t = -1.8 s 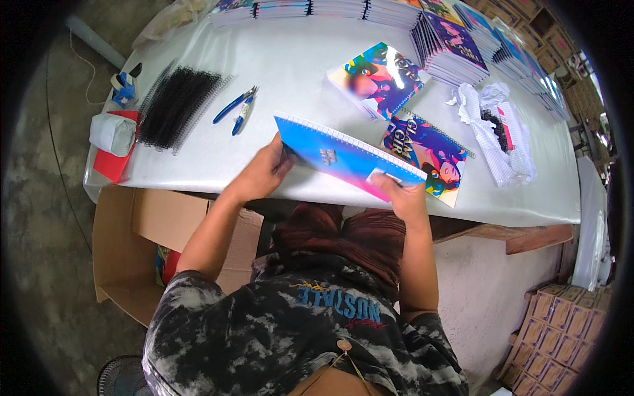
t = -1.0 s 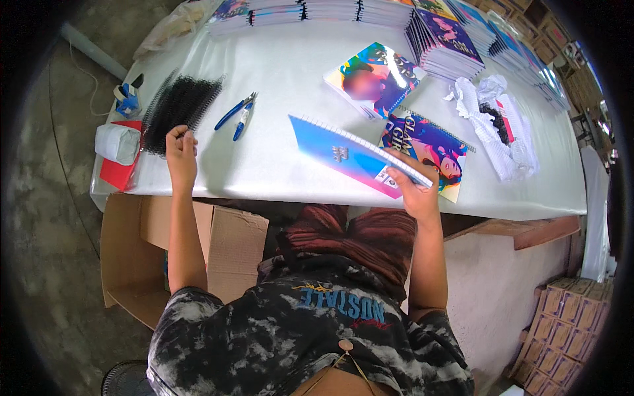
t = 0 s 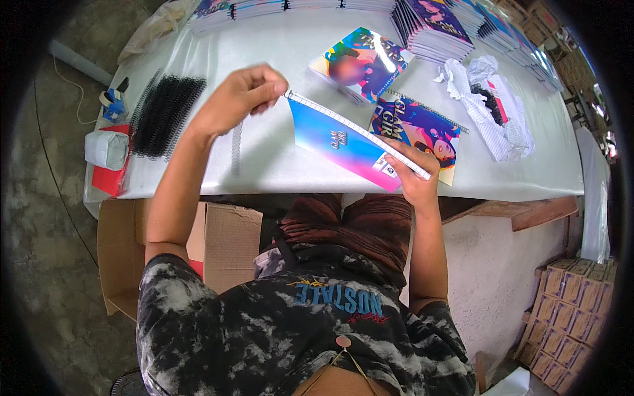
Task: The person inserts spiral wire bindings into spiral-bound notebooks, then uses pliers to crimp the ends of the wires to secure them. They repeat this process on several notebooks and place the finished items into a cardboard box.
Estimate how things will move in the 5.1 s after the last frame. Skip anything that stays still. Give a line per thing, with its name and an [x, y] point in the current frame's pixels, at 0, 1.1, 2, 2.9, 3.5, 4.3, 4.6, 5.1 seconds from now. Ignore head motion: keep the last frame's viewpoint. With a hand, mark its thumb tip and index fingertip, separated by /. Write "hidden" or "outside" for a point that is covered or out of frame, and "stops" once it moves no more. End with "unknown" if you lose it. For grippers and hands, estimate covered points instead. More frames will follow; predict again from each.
Glam Girl notebook: [352, 144] [338, 161] [324, 167] [321, 168] [322, 171] [337, 166] [340, 158] [344, 180]
black spiral wire coil: [241, 121] [259, 88] [240, 110] [238, 124] [260, 138] [302, 105] [297, 108] [314, 109]
left hand: [283, 83]/[281, 98] [299, 177]/[274, 110] [295, 181]/[236, 100] [306, 212]/[271, 143] [316, 226]/[302, 159] [332, 208]/[313, 130] [348, 205]/[329, 115] [343, 202]/[352, 135]
right hand: [387, 157]/[384, 138] [366, 175]/[365, 155] [349, 189]/[351, 169] [345, 190]/[345, 170] [346, 191]/[345, 170] [346, 182]/[346, 158] [347, 175]/[349, 151] [341, 181]/[339, 152]

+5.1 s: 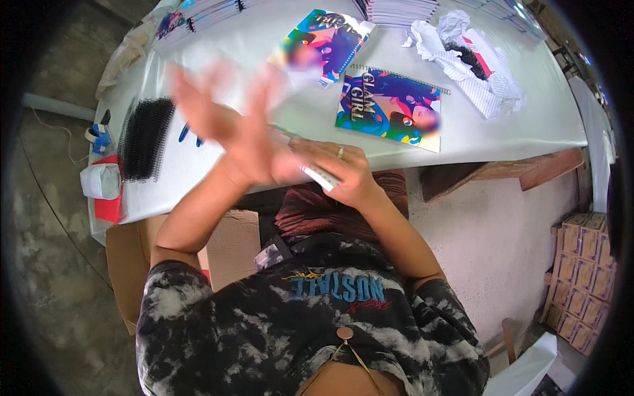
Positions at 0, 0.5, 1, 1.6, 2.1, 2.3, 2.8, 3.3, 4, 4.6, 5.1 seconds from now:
Glam Girl notebook: [309, 168] [286, 115] [333, 160] [323, 164] [394, 111] [396, 107] [393, 93] stops
Glam Girl notebook: [321, 45] [321, 45] [321, 45] [321, 45] [321, 45] [321, 45] [318, 42] [299, 150] [296, 136] [323, 114] [323, 112]
black spiral wire coil: [258, 106] [276, 102] [346, 118] [355, 141] [386, 143] [391, 136] [378, 121] stops
black spiral wire coil: hidden hidden hidden hidden hidden hidden hidden hidden [149, 161] [217, 113] [220, 105]
left hand: [320, 190]/[312, 121] [339, 214]/[306, 141] [308, 114]/[316, 104] [318, 126]/[309, 111] [339, 140]/[329, 114] [353, 138]/[351, 111] [311, 74]/[321, 52] [235, 149]/[237, 134] [154, 161]/[155, 159] [228, 102]/[235, 116] [237, 95]/[238, 104]
right hand: [311, 170]/[299, 141] [303, 164]/[306, 117] [338, 114]/[338, 110] [337, 131]/[351, 116] [422, 153]/[449, 141] [414, 149]/[445, 133] [415, 141]/[449, 130] [337, 158]/[330, 142] [336, 138]/[327, 120] [359, 123]/[355, 101] [358, 122]/[352, 102]

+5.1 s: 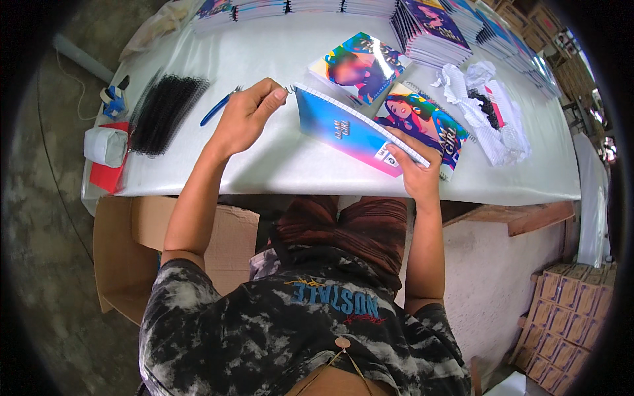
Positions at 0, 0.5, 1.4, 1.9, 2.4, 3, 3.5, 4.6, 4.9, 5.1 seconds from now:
Glam Girl notebook: [359, 131] [361, 142] [351, 152] [325, 160] [326, 166] [334, 165] [333, 167] [322, 167] [329, 154] [351, 146]
black spiral wire coil: [263, 97] [261, 97] [262, 98] [250, 100] [244, 107] [271, 113] [286, 122] [279, 119] [286, 122] [291, 85]
left hand: [285, 92]/[278, 101] [289, 97]/[293, 87] [287, 110]/[303, 80] [298, 163]/[260, 85] [285, 185]/[255, 117] [315, 192]/[286, 111] [313, 195]/[300, 142] [338, 106]/[340, 84] [355, 44]/[339, 43] [371, 97]/[341, 100]
right hand: [389, 148]/[388, 128] [393, 153]/[392, 135] [379, 169]/[377, 148] [353, 182]/[353, 161] [351, 192]/[351, 173] [355, 187]/[356, 167] [351, 183]/[353, 162] [331, 179]/[324, 160] [338, 170]/[332, 151] [367, 147]/[363, 133]

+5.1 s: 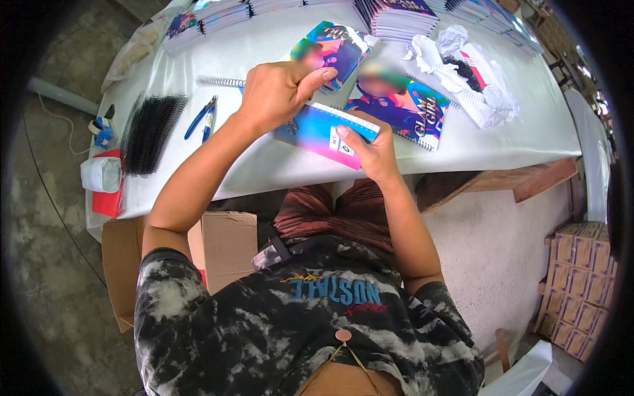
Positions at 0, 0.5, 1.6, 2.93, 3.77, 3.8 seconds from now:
Glam Girl notebook: [322, 132] [299, 139] [274, 126] [408, 129] [395, 94] [395, 94]
Glam Girl notebook: [332, 53] [332, 53] [332, 53] [332, 53] [320, 139] [317, 143]
black spiral wire coil: [248, 86] [258, 112] [267, 109] [437, 98] [405, 75] [405, 75]
left hand: [330, 81]/[305, 90] [307, 215]/[294, 143] [335, 214]/[324, 142] [376, 73]/[369, 61] [244, 128]/[250, 126] [230, 125]/[233, 123]
right hand: [339, 130]/[333, 118] [331, 154]/[315, 128] [314, 158]/[306, 128] [390, 89]/[404, 74] [360, 137]/[359, 116] [359, 139]/[357, 121]

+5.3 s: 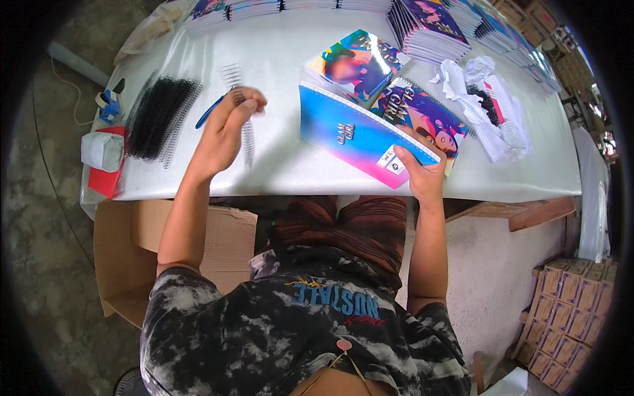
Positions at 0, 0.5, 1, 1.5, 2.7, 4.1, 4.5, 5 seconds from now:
Glam Girl notebook: [364, 137] [363, 139] [360, 143] [360, 146] [357, 150] [334, 171] [330, 175] [335, 179]
black spiral wire coil: [243, 111] [261, 107] [240, 137] [245, 123] [252, 98] [238, 114] [220, 110] [248, 125]
left hand: [255, 101]/[264, 107] [285, 91]/[284, 112] [285, 81]/[265, 110] [290, 92]/[280, 101] [287, 107]/[295, 90] [306, 200]/[287, 139] [284, 157]/[220, 81] [311, 204]/[286, 143]
right hand: [397, 150]/[398, 130] [395, 155]/[396, 135] [395, 162]/[393, 142] [396, 162]/[393, 143] [387, 167]/[385, 147] [357, 192]/[359, 173] [355, 191]/[358, 171] [355, 195]/[357, 178]

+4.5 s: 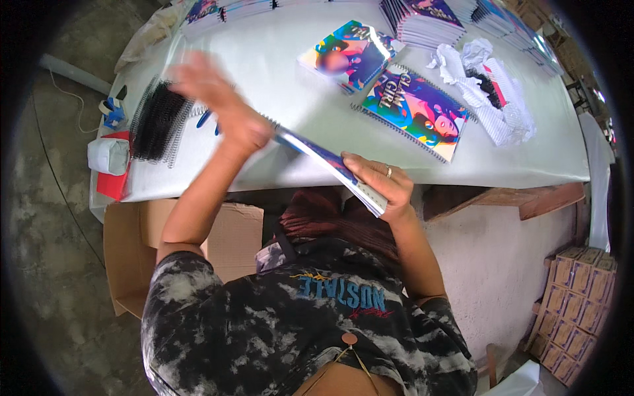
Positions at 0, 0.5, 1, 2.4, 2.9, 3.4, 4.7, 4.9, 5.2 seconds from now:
Glam Girl notebook: [323, 163] [328, 167] [323, 155] [323, 170] [319, 123] [338, 183] [417, 110] [426, 116] [427, 113]
black spiral wire coil: [213, 109] [241, 121] [263, 111] hidden [310, 109] [363, 141] [404, 138] [410, 144] [407, 135]
left hand: [278, 149]/[211, 82] [310, 195]/[277, 135] [326, 202]/[302, 135] [351, 187]/[340, 148] [350, 226]/[334, 159] [316, 135]/[327, 132] [382, 128]/[374, 85] [389, 132]/[382, 89] [358, 91]/[367, 56]
right hand: [351, 178]/[352, 158] [351, 182]/[351, 165] [349, 176]/[349, 155] [334, 170]/[327, 143] [332, 168]/[344, 125] [339, 139]/[340, 135] [429, 151]/[463, 146] [440, 152]/[466, 148] [442, 156]/[472, 154]

